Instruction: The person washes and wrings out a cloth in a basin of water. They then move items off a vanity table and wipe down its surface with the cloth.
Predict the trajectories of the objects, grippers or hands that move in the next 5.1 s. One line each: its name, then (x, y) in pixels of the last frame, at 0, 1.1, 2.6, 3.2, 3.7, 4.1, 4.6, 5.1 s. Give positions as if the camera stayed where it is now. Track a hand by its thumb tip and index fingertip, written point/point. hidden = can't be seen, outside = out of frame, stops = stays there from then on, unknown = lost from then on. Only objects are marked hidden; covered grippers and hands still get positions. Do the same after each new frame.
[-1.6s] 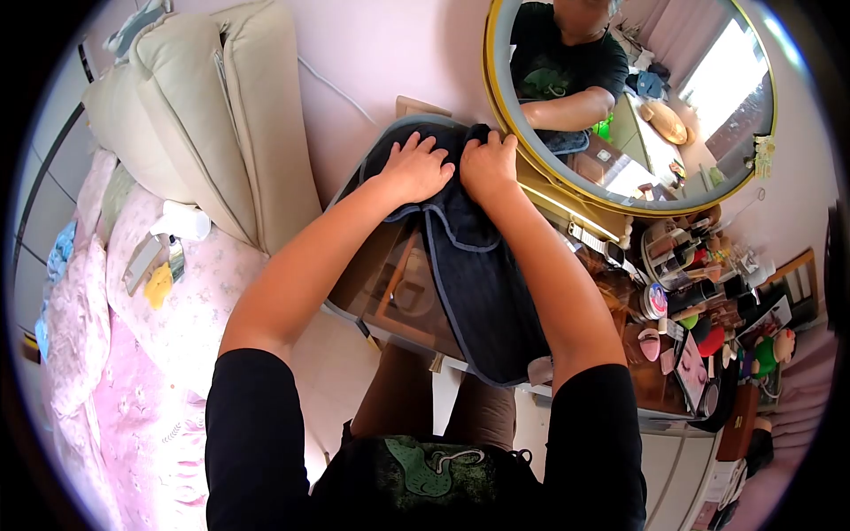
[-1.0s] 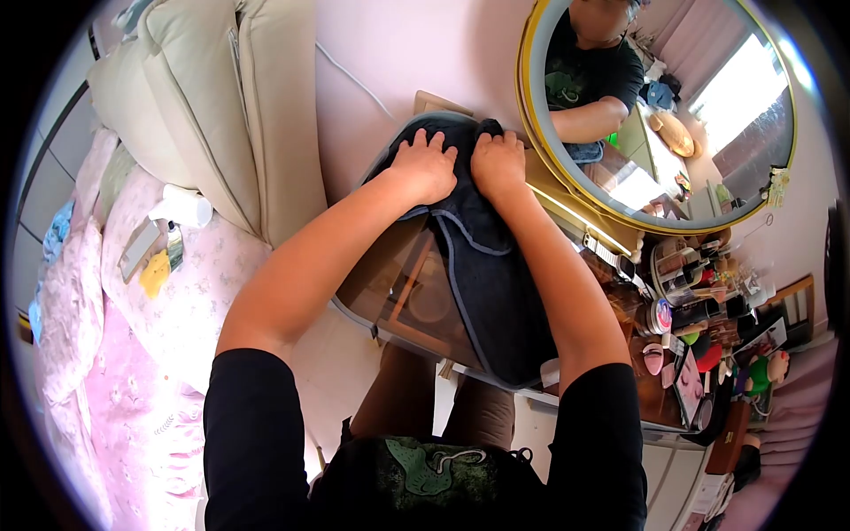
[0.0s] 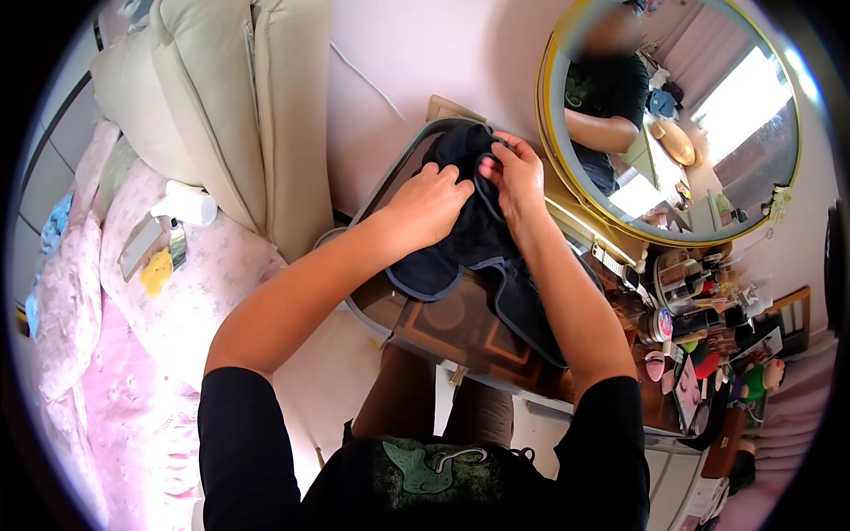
dark blue cloth: (471, 232) (472, 251) (479, 285) (473, 279) (478, 232) (468, 233) (464, 301) (468, 299)
small white scrap: hidden hidden hidden hidden (460, 131) (428, 150) (370, 188) (386, 277)
left hand: (455, 207)/(456, 192) (444, 243)/(434, 229) (495, 144)/(495, 145) (491, 146)/(492, 146) (453, 133)/(453, 137) (435, 130)/(434, 145) (371, 192)/(367, 216) (381, 265)/(384, 272)
right hand: (495, 140)/(497, 130) (422, 173)/(402, 145) (459, 207)/(473, 175) (459, 203)/(475, 175) (488, 156)/(505, 151) (437, 160)/(448, 139) (430, 226)/(436, 192) (439, 227)/(448, 196)

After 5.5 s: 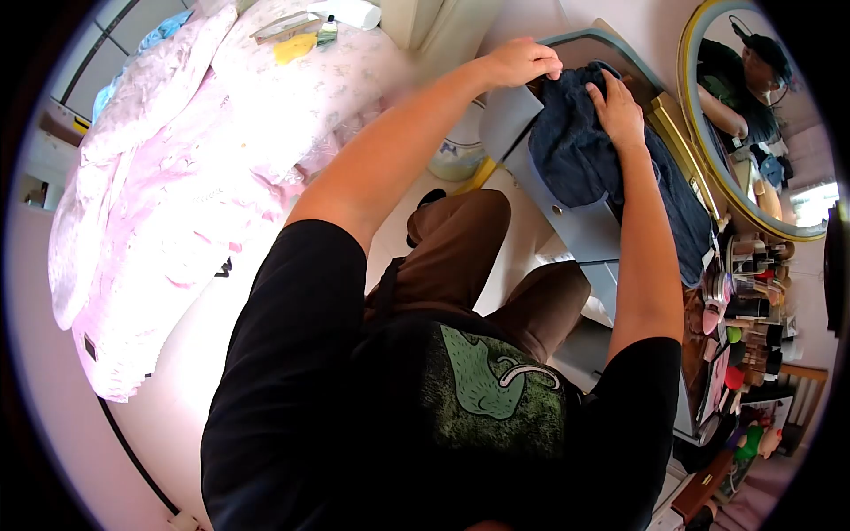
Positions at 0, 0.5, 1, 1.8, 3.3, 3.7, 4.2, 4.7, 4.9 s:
dark blue cloth: (587, 149) (584, 148) (588, 165) (592, 155) (620, 141) stops
round gray trash bin lid: (462, 126) (462, 126) (462, 126) (462, 126) (462, 126) (428, 116) (441, 118) (401, 126) (366, 159)
left hand: (555, 59)/(552, 71) (554, 60)/(550, 71) (550, 64)/(546, 72) (434, 65)/(440, 72) (408, 122)/(404, 125) (404, 118)/(398, 121) (436, 126)/(427, 130) (369, 148)/(371, 154) (334, 178)/(336, 186)
right hand: (588, 78)/(603, 66) (587, 80)/(602, 66) (599, 109)/(609, 87) (606, 107)/(615, 86) (623, 121)/(641, 110) (619, 117)/(636, 105) (622, 120)/(636, 105) unknown

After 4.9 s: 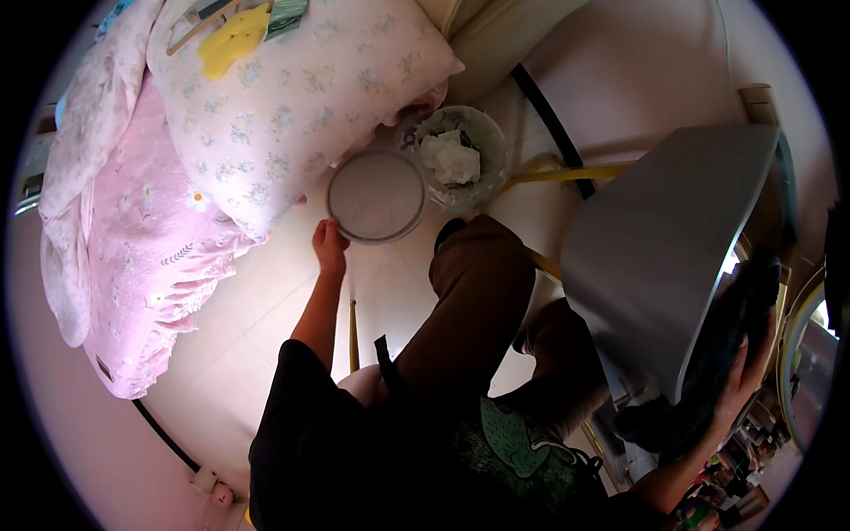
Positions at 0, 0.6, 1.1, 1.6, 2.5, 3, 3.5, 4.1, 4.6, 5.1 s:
dark blue cloth: (723, 354) (728, 354) (734, 362) (730, 361) (707, 356) (694, 353) (685, 438) (727, 310) (744, 333) (751, 310)
round gray trash bin lid: (376, 196) (376, 148) (395, 155) (395, 149) (353, 173) stops
left hand: (333, 213)/(337, 223) (392, 159)/(383, 159) (403, 163)/(395, 164) (395, 165)/(393, 164) (437, 196)/(435, 196) (466, 187)/(477, 168) (655, 446)/(702, 435) (738, 321)/(761, 290) (724, 340)/(748, 322) (737, 335)/(753, 334)

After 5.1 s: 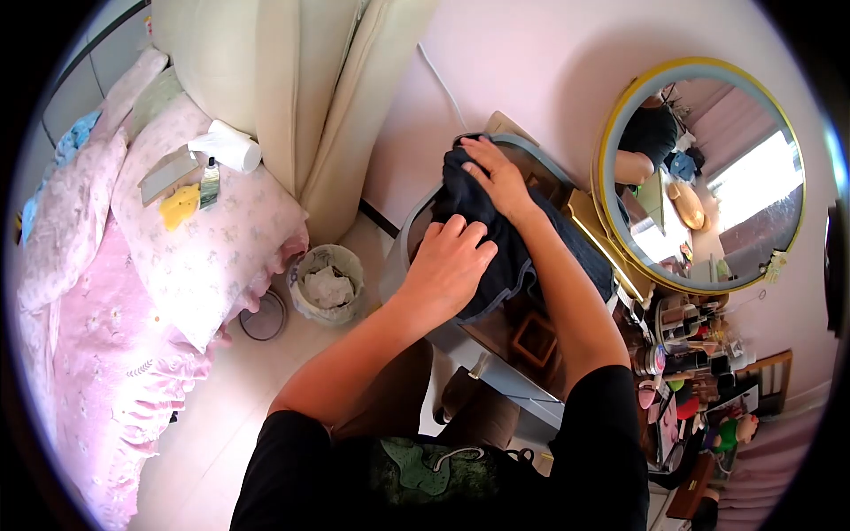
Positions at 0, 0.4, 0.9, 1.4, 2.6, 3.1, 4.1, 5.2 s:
dark blue cloth: (498, 246) (524, 280) (511, 343) (491, 340) (511, 256) (525, 252) (333, 376) (303, 369)
left hand: (472, 260)/(486, 250) (498, 331)/(513, 324) (479, 394)/(488, 393) (459, 379)/(465, 379) (466, 263)/(479, 234) (449, 238)/(475, 198) (227, 312)/(259, 283) (238, 303)/(233, 266)
right hand: (466, 163)/(464, 144) (434, 255)/(417, 225) (454, 318)/(437, 312) (429, 269)/(420, 257) (500, 167)/(508, 156) (560, 169)/(565, 161) (337, 339)/(351, 254) (376, 358)/(392, 338)

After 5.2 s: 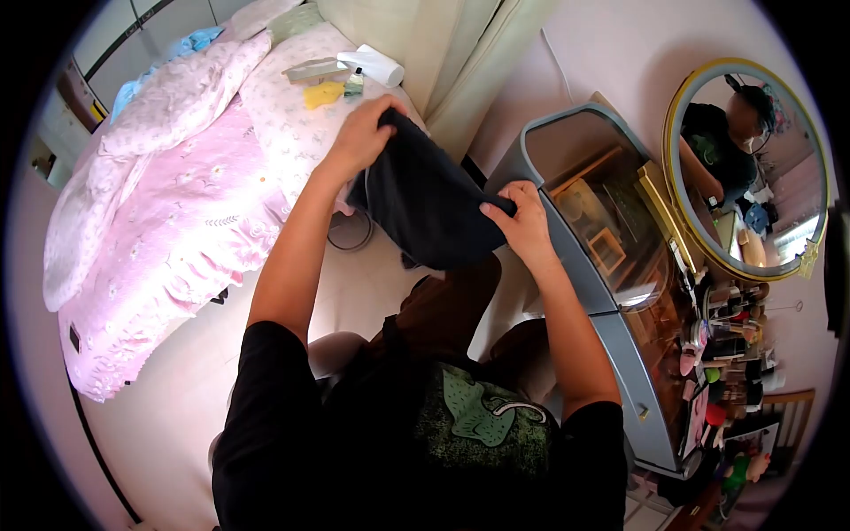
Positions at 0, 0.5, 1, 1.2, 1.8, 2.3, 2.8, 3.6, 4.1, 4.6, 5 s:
dark blue cloth: (422, 196) (436, 222) (504, 161) (519, 136) (551, 124) (483, 176) (512, 145) (538, 155) (509, 143) (376, 115) (183, 172)
left hand: (392, 129)/(402, 101) (467, 215)/(463, 204) (525, 147)/(524, 138) (543, 131)/(545, 127) (576, 131)/(578, 129) (509, 168)/(518, 163) (525, 156)/(530, 147) (550, 132)/(545, 134) (540, 152)/(537, 125) (390, 104)/(394, 93) (185, 162)/(194, 151)
right hand: (485, 205)/(500, 194) (484, 177)/(486, 166) (534, 167)/(534, 150) (533, 174)/(534, 150) (532, 175)/(536, 147) (545, 169)/(543, 150) (565, 184)/(565, 164) (564, 203)/(558, 185) (563, 195)/(562, 196) (439, 115)/(431, 120) (199, 132)/(200, 155)

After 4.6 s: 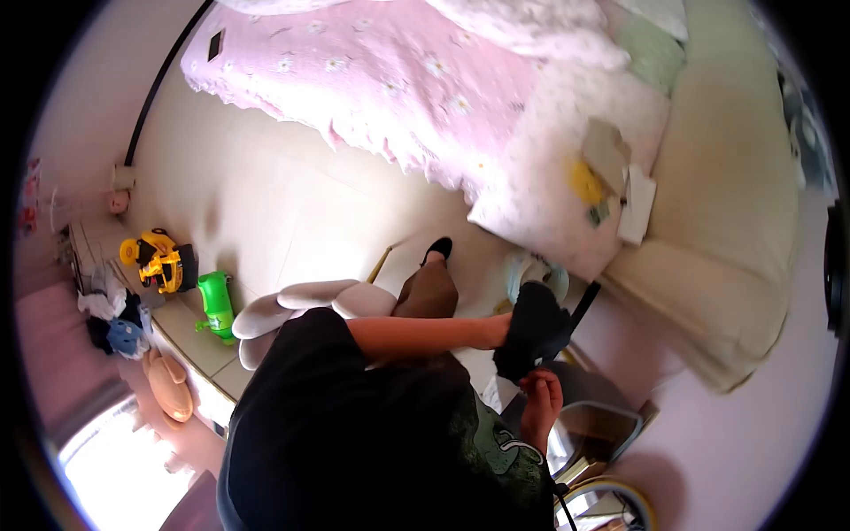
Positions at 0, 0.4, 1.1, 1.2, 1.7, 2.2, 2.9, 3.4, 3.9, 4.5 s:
dark blue cloth: (534, 329) (404, 172) (252, 87) (216, 51) (204, 46) (212, 57) (211, 46) (227, 48) (265, 157) (377, 339)
left hand: (542, 341)/(561, 328) (404, 216)/(423, 198) (235, 83)/(244, 78) (214, 52)/(222, 42) (184, 39)/(184, 37) (218, 44)/(206, 47) (223, 45)/(215, 41) (233, 46)/(244, 47) (282, 100)/(295, 107) (438, 302)/(433, 313)
right hand: (543, 377)/(540, 370) (445, 157)/(432, 159) (243, 74)/(245, 80) (211, 52)/(213, 52) (203, 43)/(208, 43) (209, 45)/(217, 46) (202, 46)/(210, 46) (200, 52)/(211, 47) (242, 133)/(249, 121) (395, 348)/(413, 344)

